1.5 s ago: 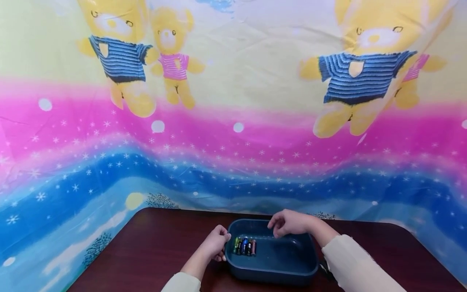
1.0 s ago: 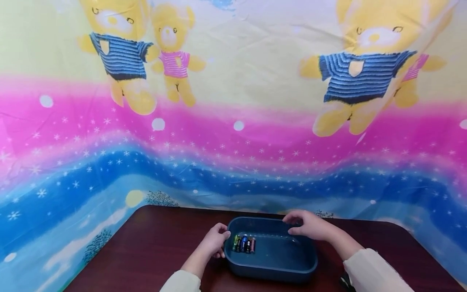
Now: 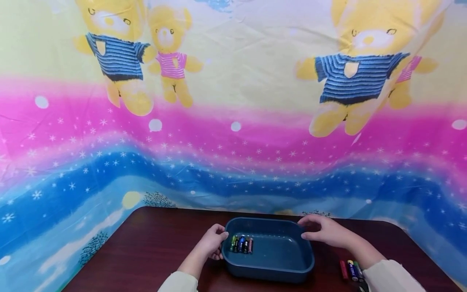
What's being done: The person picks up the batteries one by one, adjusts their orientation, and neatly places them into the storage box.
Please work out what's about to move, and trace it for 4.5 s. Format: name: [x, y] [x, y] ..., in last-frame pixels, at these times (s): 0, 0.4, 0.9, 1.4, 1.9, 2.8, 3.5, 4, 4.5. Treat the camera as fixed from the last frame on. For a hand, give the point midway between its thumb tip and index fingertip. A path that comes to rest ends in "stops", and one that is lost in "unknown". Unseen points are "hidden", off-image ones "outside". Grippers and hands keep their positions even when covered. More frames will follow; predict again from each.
red battery: [344, 269] [344, 269] [344, 269] [344, 269] [344, 269] [344, 269] [342, 266] [344, 241] [339, 237]
right hand: [303, 230] [312, 232] [320, 238] [328, 247] [338, 257] [346, 272] [344, 267] [346, 244] [340, 240]

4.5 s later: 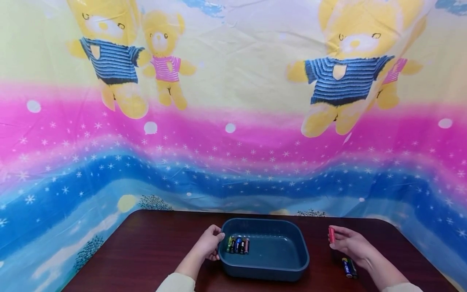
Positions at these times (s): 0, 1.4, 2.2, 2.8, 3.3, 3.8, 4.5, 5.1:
red battery: [332, 235] [315, 218] [296, 212] [287, 209] [282, 209] [275, 202] [270, 207] [268, 216]
right hand: [333, 238] [316, 221] [299, 214] [289, 210] [285, 209] [279, 204] [273, 207] [271, 216]

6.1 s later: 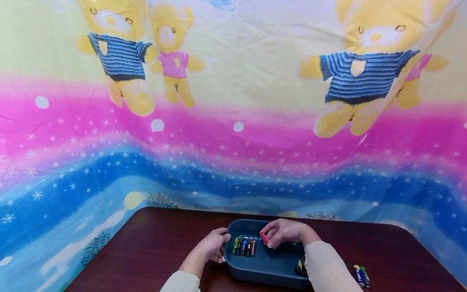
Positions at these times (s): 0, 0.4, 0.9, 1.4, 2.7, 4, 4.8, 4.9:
red battery: [264, 238] [265, 242] [262, 247] [259, 247] [258, 249] stops
right hand: [268, 241] [267, 245] [263, 247] [261, 248] [262, 246] [282, 225] [317, 230] [322, 231]

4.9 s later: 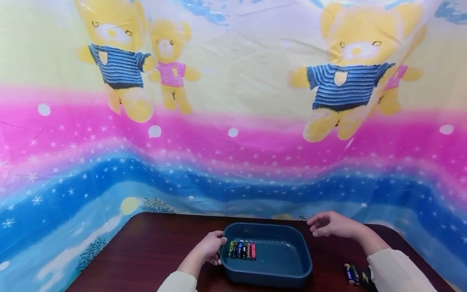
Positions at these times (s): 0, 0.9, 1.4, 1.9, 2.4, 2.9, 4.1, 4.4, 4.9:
blue battery with yellow tip: [350, 273] [350, 273] [350, 273] [349, 273] [349, 273] hidden [340, 259] [337, 247] [332, 232]
right hand: [313, 230] [344, 257] [351, 267] [353, 272] [353, 275] unknown

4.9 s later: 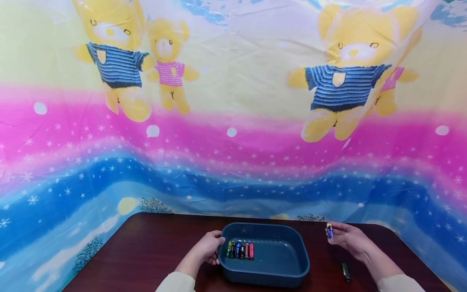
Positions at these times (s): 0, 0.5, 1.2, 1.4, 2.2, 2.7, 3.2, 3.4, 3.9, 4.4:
blue battery with yellow tip: [330, 232] [320, 221] [302, 217] [299, 217] [280, 210] [279, 210] [274, 214] [274, 216] [269, 225] [266, 232]
right hand: [331, 234] [321, 224] [304, 219] [301, 219] [283, 211] [281, 210] [275, 214] [275, 216] [271, 225] [268, 231]

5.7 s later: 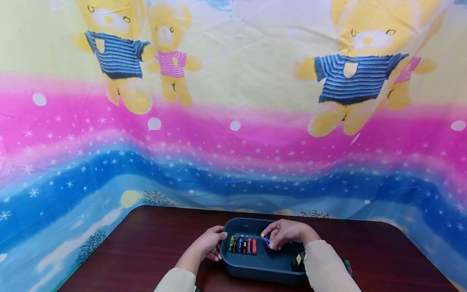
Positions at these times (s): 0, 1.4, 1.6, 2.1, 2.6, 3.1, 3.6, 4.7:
right hand: [268, 241] [261, 245] [261, 244] [272, 226] [313, 223] [340, 246] [353, 266] [352, 271]

